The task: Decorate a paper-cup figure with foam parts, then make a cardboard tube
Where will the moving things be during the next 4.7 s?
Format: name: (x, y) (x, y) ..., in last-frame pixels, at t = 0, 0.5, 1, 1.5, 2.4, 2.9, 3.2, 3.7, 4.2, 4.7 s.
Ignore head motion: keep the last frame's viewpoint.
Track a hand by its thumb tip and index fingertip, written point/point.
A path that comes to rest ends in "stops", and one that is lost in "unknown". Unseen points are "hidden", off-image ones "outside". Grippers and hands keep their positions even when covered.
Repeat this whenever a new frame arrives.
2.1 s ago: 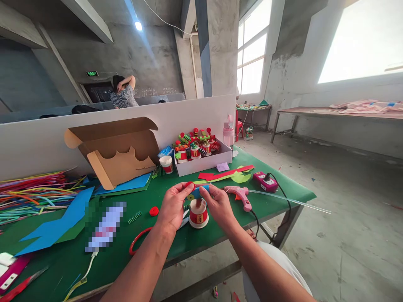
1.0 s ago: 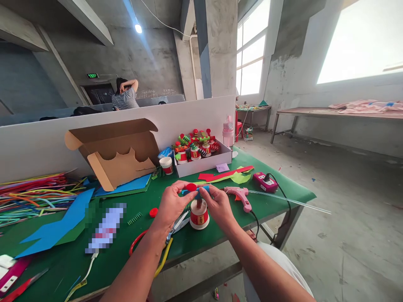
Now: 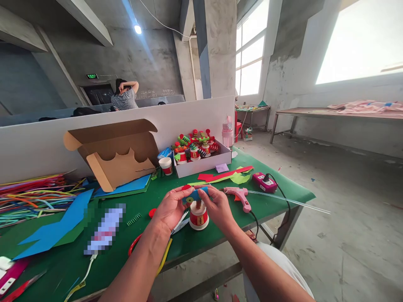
small red foam disc: (186, 187) (185, 187) (183, 187) (169, 183) hidden hidden hidden (167, 207) stops
left hand: (194, 188)/(192, 186) (193, 186)/(190, 186) (191, 183)/(188, 185) (173, 185)/(174, 183) (193, 190)/(194, 194) (190, 189)/(192, 195) (190, 187)/(190, 191) (166, 181)/(159, 187) (146, 197)/(142, 204) (134, 212)/(135, 209)
right hand: (199, 189)/(194, 201) (199, 188)/(192, 195) (200, 187)/(193, 193) (200, 187)/(191, 189) (196, 195)/(192, 193) (197, 194)/(191, 194) (198, 191)/(193, 191) unknown

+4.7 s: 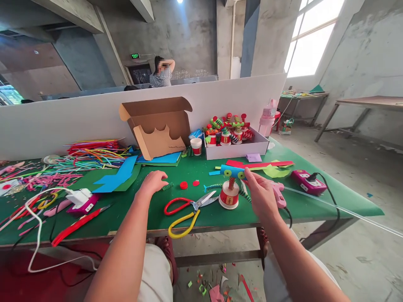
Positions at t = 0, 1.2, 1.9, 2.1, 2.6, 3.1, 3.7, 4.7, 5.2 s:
green striped pipe-cleaner coil: (167, 186) (211, 178) (227, 213) (227, 222) (238, 219) (224, 218) (225, 219) (209, 213) (202, 209)
pink hot glue gun: (276, 191) (276, 191) (276, 191) (276, 191) (276, 191) (276, 191) (276, 191) (275, 187) (286, 190)
left hand: (168, 182)/(169, 179) (216, 181)/(211, 172) (234, 212)/(229, 204) (232, 218)/(233, 214) (219, 213)/(218, 191) (231, 217)/(224, 208) (230, 217)/(223, 208) (221, 208)/(218, 203) (214, 202)/(211, 195)
right hand: (244, 168)/(235, 173) (285, 166)/(272, 170) (241, 209)/(230, 204) (234, 216)/(227, 208) (240, 212)/(233, 203) (235, 211)/(228, 212) (232, 211)/(226, 215) (275, 192)/(284, 199) (292, 189)/(276, 186)

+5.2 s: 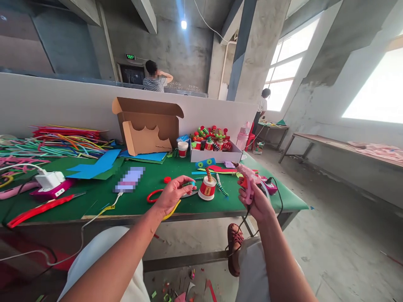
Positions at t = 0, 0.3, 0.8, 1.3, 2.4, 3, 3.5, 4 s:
pink hot glue gun: (248, 179) (224, 184) (221, 184) stops
right hand: (252, 178)/(243, 178) (228, 187)/(222, 196) (224, 189)/(220, 197) stops

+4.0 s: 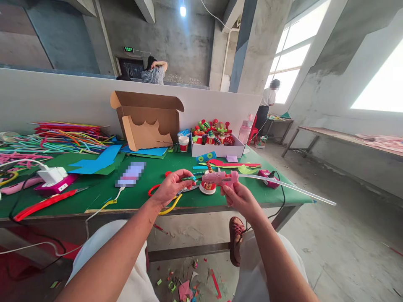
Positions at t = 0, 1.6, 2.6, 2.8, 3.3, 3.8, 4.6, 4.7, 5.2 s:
red paper-cup figure with blue foam head: (208, 183) (208, 183) (210, 160) (216, 155) (223, 154) (219, 156) (215, 156) stops
green striped pipe-cleaner coil: (188, 179) (157, 152) (206, 151) (209, 148) (209, 152) stops
pink hot glue gun: (222, 180) (246, 171) (244, 179) stops
left hand: (195, 181)/(192, 178) (167, 152)/(164, 149) (207, 153)/(208, 152) (210, 151)/(211, 150) (209, 156)/(211, 155) (210, 157)/(211, 156) (208, 156)/(208, 156) stops
right hand: (224, 185)/(222, 194) (241, 172)/(247, 179) (211, 164)/(213, 160) (216, 162)/(217, 158) (215, 162)/(216, 158) (213, 163)/(214, 158) stops

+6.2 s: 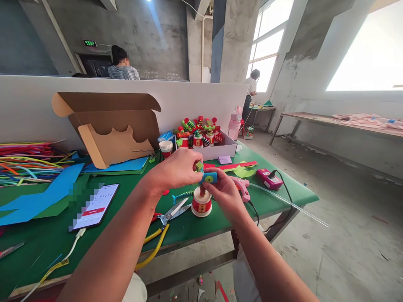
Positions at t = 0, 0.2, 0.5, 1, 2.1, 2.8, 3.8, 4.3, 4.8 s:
green striped pipe-cleaner coil: (199, 167) (200, 167) (200, 168) (201, 169) (209, 165) stops
left hand: (198, 175)/(198, 174) (198, 175)/(198, 175) (199, 176)/(198, 176) (199, 177)/(198, 177) (197, 155)/(196, 145) (216, 165)/(206, 164) (215, 172)/(206, 170) (217, 173)/(206, 170) (208, 169)/(201, 161)
right hand: (202, 182)/(203, 173) (202, 182)/(203, 171) (202, 182)/(203, 170) (202, 182)/(202, 170) (207, 178)/(209, 166) (205, 179)/(205, 170) (208, 178)/(210, 170) (208, 179)/(210, 170) (210, 176)/(209, 165)

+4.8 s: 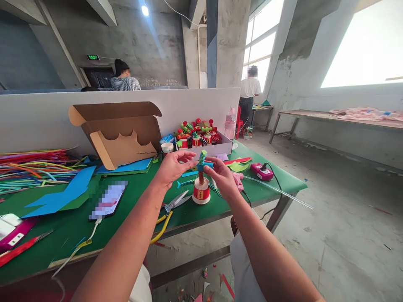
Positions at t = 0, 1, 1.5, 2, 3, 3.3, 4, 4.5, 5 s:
green striped pipe-cleaner coil: (202, 157) (204, 149) (194, 151) (204, 161) (203, 160) (201, 160) (201, 167) (202, 169) (202, 171)
left hand: (202, 160)/(197, 155) (185, 154)/(183, 154) (195, 160)/(193, 158) (201, 168)/(199, 160) (205, 163)/(201, 156) (209, 160)/(205, 159) (204, 165)/(205, 163) (207, 167)/(205, 165) (206, 170)/(205, 168)
right hand: (205, 166)/(204, 158) (218, 147)/(207, 151) (206, 154)/(201, 154) (206, 169)/(205, 162) (201, 167)/(201, 164) (199, 170)/(201, 165) (203, 169)/(206, 162) (205, 170)/(212, 165) (213, 164)/(214, 176)

